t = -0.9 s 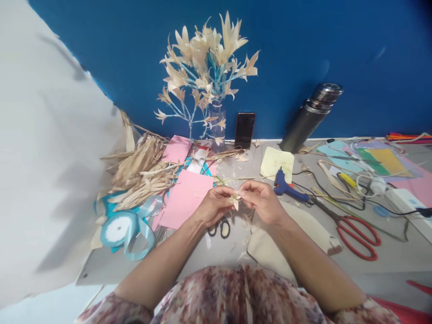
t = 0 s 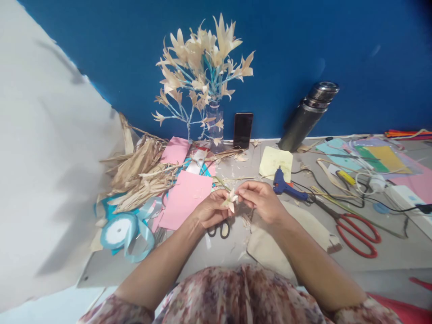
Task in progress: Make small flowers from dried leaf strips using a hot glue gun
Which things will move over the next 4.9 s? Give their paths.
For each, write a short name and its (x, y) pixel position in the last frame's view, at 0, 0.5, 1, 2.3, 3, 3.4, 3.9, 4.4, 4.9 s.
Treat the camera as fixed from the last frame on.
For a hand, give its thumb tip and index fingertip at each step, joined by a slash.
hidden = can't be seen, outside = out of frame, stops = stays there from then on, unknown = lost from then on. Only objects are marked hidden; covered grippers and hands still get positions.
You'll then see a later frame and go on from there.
small dried leaf flower: (231, 200) (232, 203) (235, 205) (238, 196) (246, 174) (243, 179) (248, 181) (252, 182) (253, 156)
blue hot glue gun: (284, 186) (284, 186) (284, 186) (284, 186) (284, 186) (284, 186) (284, 186) (284, 186) (276, 180)
left hand: (231, 206)/(228, 202) (232, 207)/(231, 203) (234, 207)/(234, 205) (237, 192)/(232, 189) (246, 175)/(243, 174) (246, 176)/(243, 177) (247, 180)/(245, 180) (251, 185)/(248, 184) (251, 159)/(249, 155)
right hand: (237, 190)/(235, 194) (235, 194)/(237, 199) (235, 194)/(238, 201) (249, 177)/(251, 184) (261, 166)/(261, 175) (254, 174)/(257, 177) (252, 184)/(249, 172) (253, 187)/(249, 174) (278, 188)/(279, 181)

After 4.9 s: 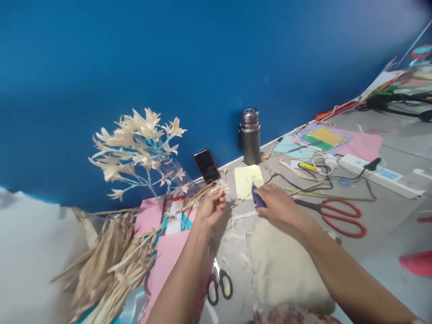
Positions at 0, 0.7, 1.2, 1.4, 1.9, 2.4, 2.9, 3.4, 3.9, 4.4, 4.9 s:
small dried leaf flower: (224, 189) (235, 182) (229, 178) (229, 176) stops
blue hot glue gun: (259, 197) (260, 199) (264, 181) (261, 184) (259, 185) (260, 184) (260, 184) (259, 185) (258, 185) (259, 184) (258, 187)
left hand: (223, 193)/(220, 190) (231, 182)/(228, 181) (229, 179)/(225, 179) (230, 179)/(226, 179) (232, 179)/(228, 179) (231, 180)/(228, 179) (231, 179)/(228, 179) (232, 179)/(228, 180) (231, 180)/(228, 180) (232, 180)/(228, 180) (229, 177)/(225, 180)
right hand: (260, 208)/(258, 200) (271, 203)/(266, 199) (260, 189)/(259, 192) (257, 193)/(256, 192) stops

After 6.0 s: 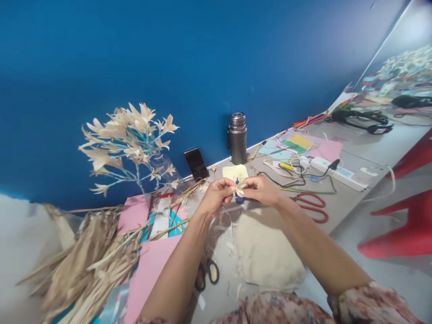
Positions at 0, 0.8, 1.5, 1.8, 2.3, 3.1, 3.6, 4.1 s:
small dried leaf flower: (238, 188) (224, 215) (222, 215) (226, 217) (226, 217) (225, 215) (224, 212) (217, 211)
left hand: (239, 187)/(234, 188) (219, 214)/(218, 215) (219, 216)/(216, 213) (223, 218)/(219, 212) (223, 218)/(219, 213) (221, 216)/(222, 215) (222, 215)/(223, 214) (217, 217)/(217, 216)
right hand: (239, 194)/(242, 197) (227, 201)/(228, 202) (223, 208)/(224, 209) (224, 212)/(226, 212) (225, 214)/(227, 212) (224, 213)/(226, 212) (223, 211)/(224, 212) (225, 206)/(223, 209)

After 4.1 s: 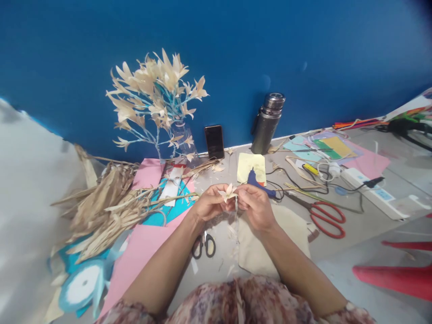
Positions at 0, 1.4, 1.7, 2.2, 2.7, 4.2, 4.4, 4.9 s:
right hand: (239, 191)/(235, 193) (235, 192)/(236, 196) (241, 187)/(241, 191) (238, 189)/(237, 193) (236, 192)/(236, 197) (237, 194)/(237, 201) (237, 196)/(237, 202) (237, 194)/(235, 199)

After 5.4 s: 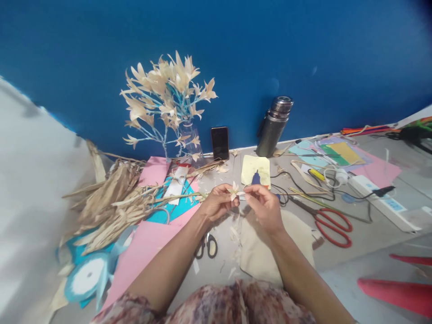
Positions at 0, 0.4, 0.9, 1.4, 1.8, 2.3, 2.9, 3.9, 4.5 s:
small dried leaf flower: (234, 192) (237, 192) (237, 193) (238, 198) (239, 198) (239, 199) (240, 196) (227, 187) (236, 191)
left hand: (236, 197)/(234, 194) (239, 198)/(237, 194) (239, 198)/(235, 195) (241, 201)/(237, 198) (240, 200)/(237, 199) (240, 200)/(236, 198) (240, 196)/(239, 194) (228, 189)/(223, 188) (237, 196)/(234, 191)

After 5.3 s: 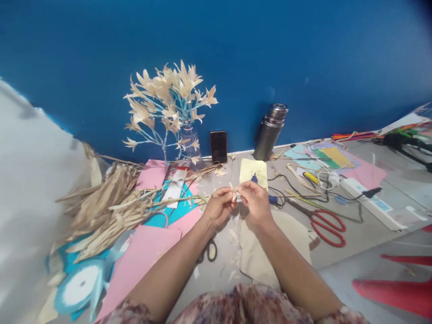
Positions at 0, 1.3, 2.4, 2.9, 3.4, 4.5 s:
small dried leaf flower: (234, 192) (232, 189) (224, 186) (223, 179) (221, 159) (173, 116)
left hand: (236, 194)/(231, 192) (232, 192)/(227, 190) (225, 189)/(222, 188) (225, 183)/(219, 181) (227, 159)/(215, 165) (176, 126)/(185, 126)
right hand: (238, 187)/(240, 191) (240, 184)/(239, 187) (239, 181)/(239, 190) (221, 207)/(221, 213) (199, 286)/(193, 264) (198, 262)/(192, 258)

